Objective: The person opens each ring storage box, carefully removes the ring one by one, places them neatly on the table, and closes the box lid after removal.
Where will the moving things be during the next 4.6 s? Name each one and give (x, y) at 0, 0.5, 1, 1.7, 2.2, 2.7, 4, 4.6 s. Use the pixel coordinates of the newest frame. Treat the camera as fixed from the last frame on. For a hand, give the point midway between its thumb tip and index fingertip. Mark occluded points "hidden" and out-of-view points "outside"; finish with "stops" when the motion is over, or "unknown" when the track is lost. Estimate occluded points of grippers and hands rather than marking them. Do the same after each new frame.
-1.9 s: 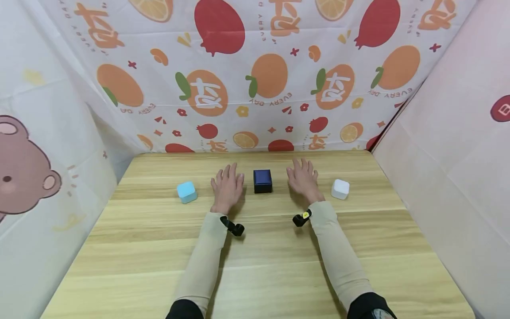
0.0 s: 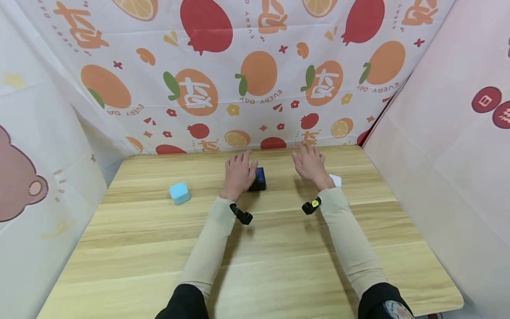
left hand: (241, 155) (253, 153) (268, 154) (284, 156) (294, 163) (302, 168) (313, 185) (316, 185)
right hand: (283, 146) (290, 145) (300, 145) (315, 148) (323, 153) (326, 162) (322, 177) (318, 182)

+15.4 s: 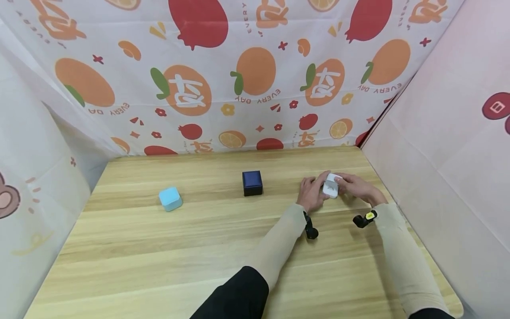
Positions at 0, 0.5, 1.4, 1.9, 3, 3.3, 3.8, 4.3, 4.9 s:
right hand: (321, 177) (321, 176) (322, 175) (321, 173) (325, 171) (328, 168) (326, 169) (325, 175) (324, 183)

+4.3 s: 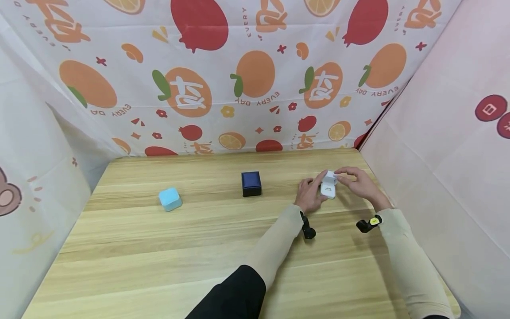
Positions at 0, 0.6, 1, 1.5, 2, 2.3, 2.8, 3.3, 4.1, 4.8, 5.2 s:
right hand: (323, 176) (322, 184) (320, 188) stops

